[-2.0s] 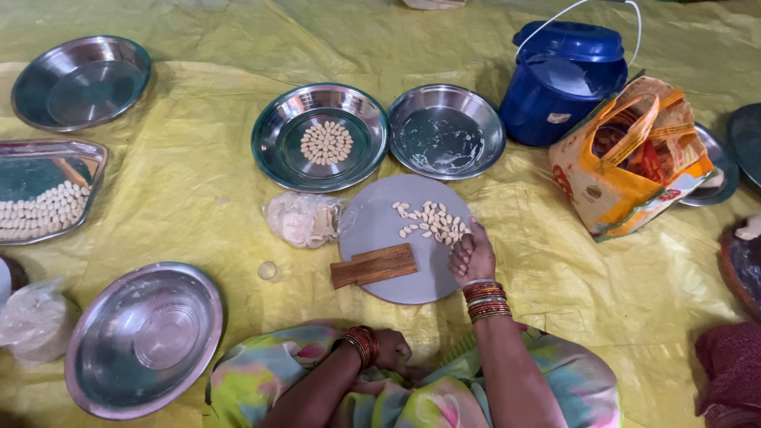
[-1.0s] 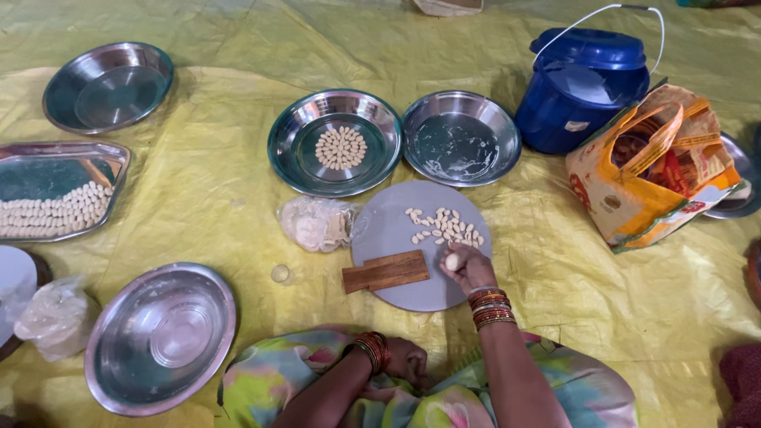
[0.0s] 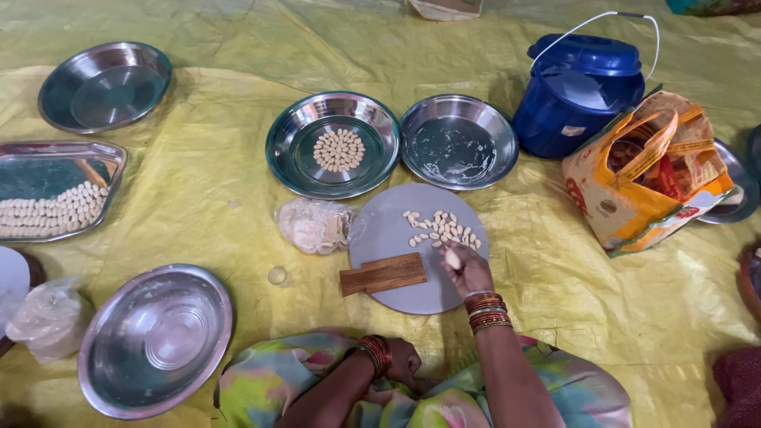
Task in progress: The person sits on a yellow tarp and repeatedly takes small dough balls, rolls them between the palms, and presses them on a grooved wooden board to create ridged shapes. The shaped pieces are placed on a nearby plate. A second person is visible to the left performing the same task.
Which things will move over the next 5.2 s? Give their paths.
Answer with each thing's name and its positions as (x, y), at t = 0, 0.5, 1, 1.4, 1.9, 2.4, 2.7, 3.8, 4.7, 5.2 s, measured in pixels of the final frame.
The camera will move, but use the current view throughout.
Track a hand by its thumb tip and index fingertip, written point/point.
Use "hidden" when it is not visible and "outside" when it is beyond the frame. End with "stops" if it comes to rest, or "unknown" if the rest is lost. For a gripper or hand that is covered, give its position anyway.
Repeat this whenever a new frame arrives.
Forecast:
lump of dough: (453, 258) (462, 259) (471, 260) (461, 261) (450, 263) (451, 262) (446, 263) (439, 269) (443, 265) (447, 267)
left hand: (410, 389)/(400, 376) (415, 390)/(414, 375) (421, 392)/(422, 382) (420, 391)/(426, 378) (417, 392)/(420, 379) (416, 392)/(407, 379) (419, 395)/(425, 382) (418, 394)/(422, 382) (418, 385)/(416, 376) (423, 384)/(423, 376)
right hand: (457, 244)/(449, 245) (473, 230)/(477, 255) (478, 234)/(468, 244) (491, 222)/(480, 255) (451, 253)/(449, 250) (449, 257)/(449, 251) (445, 258)/(447, 254) (440, 269)/(445, 261) (446, 268)/(449, 258) (452, 269)/(453, 262)

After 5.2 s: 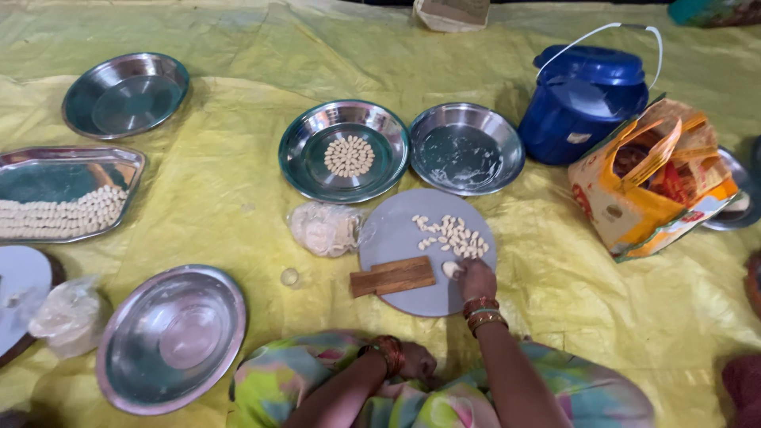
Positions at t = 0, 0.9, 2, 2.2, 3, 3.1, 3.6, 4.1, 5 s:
lump of dough: (452, 269) (449, 269) (442, 264) (439, 266) (403, 294) (402, 293) (397, 289) (394, 288) (406, 301)
left hand: (427, 385)/(426, 377) (417, 377)/(411, 360) (411, 297)/(401, 294) (411, 304)/(419, 287) (399, 276)/(415, 279) (399, 275)/(414, 275) (403, 282)/(399, 264) (405, 291)/(406, 273) (429, 301)/(415, 314)
right hand: (457, 271)/(458, 265) (452, 271)/(458, 265) (447, 266)/(451, 259) (447, 268)/(448, 259) (415, 286)/(406, 275) (416, 287)/(407, 276) (407, 291)/(404, 279) (412, 273)/(414, 266) (451, 250)/(448, 246)

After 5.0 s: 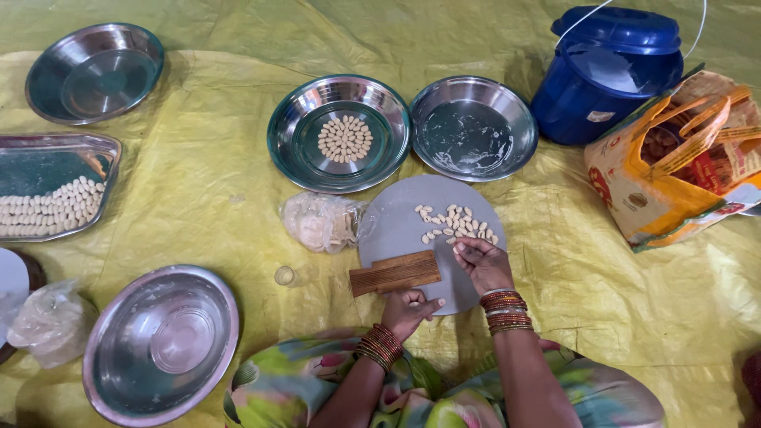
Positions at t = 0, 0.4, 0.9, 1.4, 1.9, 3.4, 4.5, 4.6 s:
grooved wooden board: (395, 272) (395, 272) (395, 272) (394, 276) (410, 276) (402, 278) stops
small dough piece: hidden hidden (457, 257) (431, 272) hidden hidden (430, 272) (431, 272)
left hand: (441, 303)/(427, 317) (446, 322)/(440, 310) (385, 285)/(387, 267) (363, 285)/(343, 272) (390, 280)/(382, 275) (389, 270)/(394, 281) stops
right hand: (463, 246)/(459, 241) (466, 241)/(463, 240) (466, 244)/(456, 250) (430, 272)/(430, 269) (452, 266)/(449, 264) (420, 277)/(423, 272) (431, 273)/(433, 270) (432, 272)/(434, 270)

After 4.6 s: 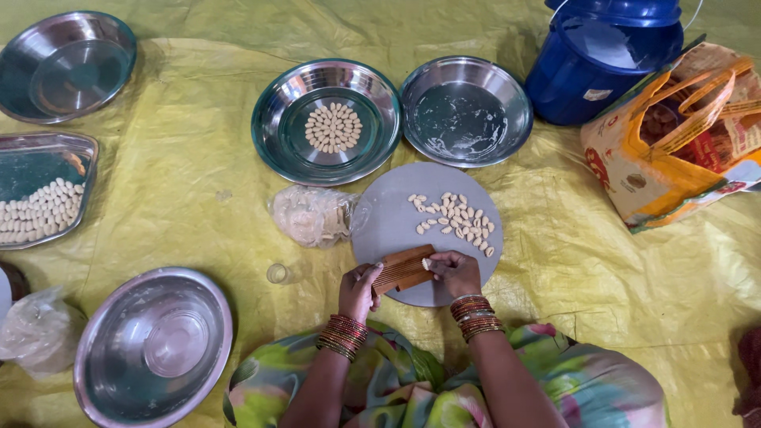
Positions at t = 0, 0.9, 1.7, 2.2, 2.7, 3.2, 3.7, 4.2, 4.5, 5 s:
small dough piece: (427, 263) (429, 262) (449, 238) hidden hidden hidden hidden hidden hidden hidden
small dough piece: hidden hidden hidden hidden hidden hidden (442, 247) (455, 252) stops
left hand: (379, 264)/(383, 275) (371, 265)/(370, 277) (361, 270)/(343, 270) (379, 258)/(384, 251) (385, 265)/(397, 258) (391, 265)/(390, 251) (376, 267)/(364, 240) (352, 264)/(357, 259) (358, 276)/(362, 266) (350, 272)/(346, 259)
right hand: (428, 263)/(429, 260) (447, 258)/(440, 255) (459, 243)/(457, 237) (390, 301)/(384, 276) (398, 286)/(392, 277) (400, 271)/(393, 269) (447, 250)/(444, 240) (457, 252)/(460, 248) (461, 246)/(460, 246) (458, 246)/(457, 245)

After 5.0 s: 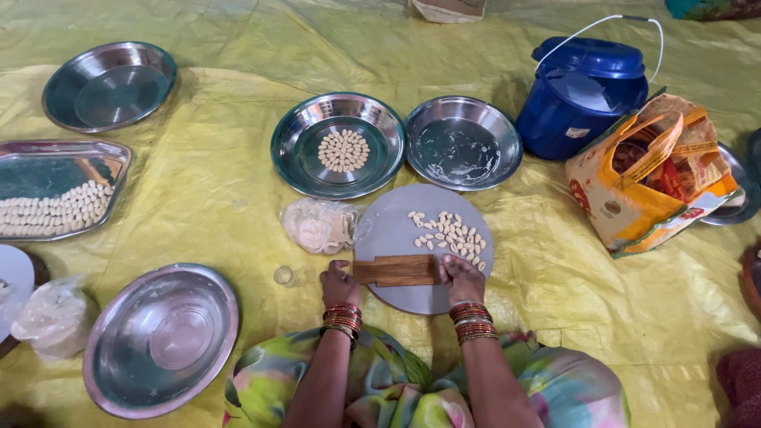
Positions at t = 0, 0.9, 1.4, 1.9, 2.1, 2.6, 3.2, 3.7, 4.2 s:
small dough piece: (447, 259) hidden hidden hidden hidden hidden (413, 271) stops
left hand: (347, 277)/(345, 265) (374, 266)/(358, 282) (373, 267)/(363, 282) (373, 265)/(362, 282) (373, 265)/(361, 281) (371, 267)/(357, 283) stops
right hand: (447, 257)/(446, 256) (433, 254)/(434, 258) (435, 260)/(435, 258) (409, 270)/(407, 267) (403, 274)/(406, 270) (407, 272)/(411, 269) (413, 272)/(416, 271) (419, 271)/(422, 272) (407, 273)/(420, 267)

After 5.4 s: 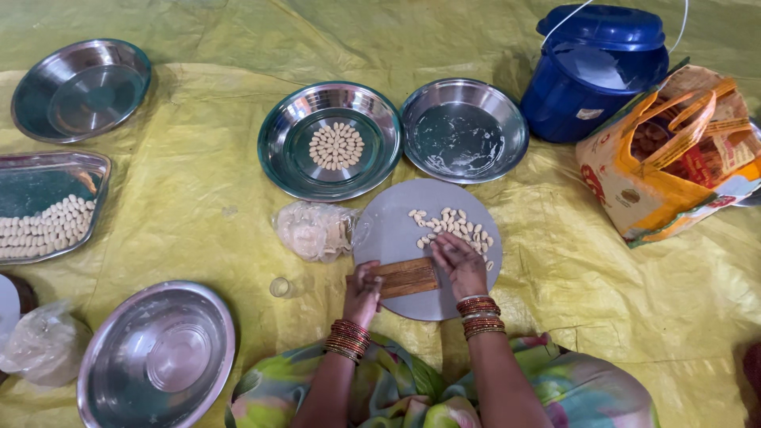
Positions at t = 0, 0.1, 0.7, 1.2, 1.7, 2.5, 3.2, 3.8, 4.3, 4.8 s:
small dough piece: hidden hidden hidden hidden (432, 256) (443, 255) (448, 258) hidden hidden hidden
left hand: (382, 276)/(380, 261) (386, 278)/(382, 261) (383, 270)/(379, 253) (390, 270)/(389, 257) (388, 281)/(369, 248) (358, 284)/(332, 270) (372, 283)/(357, 298) (379, 278)/(367, 294) stops
right hand: (446, 245)/(445, 232) (419, 262)/(419, 243) (390, 298)/(387, 292) (405, 278)/(394, 269) (434, 255)/(432, 247) (447, 248)/(443, 248) (457, 245)/(443, 257) (420, 276)/(420, 273) (405, 285)/(407, 278) (410, 283)/(412, 278)

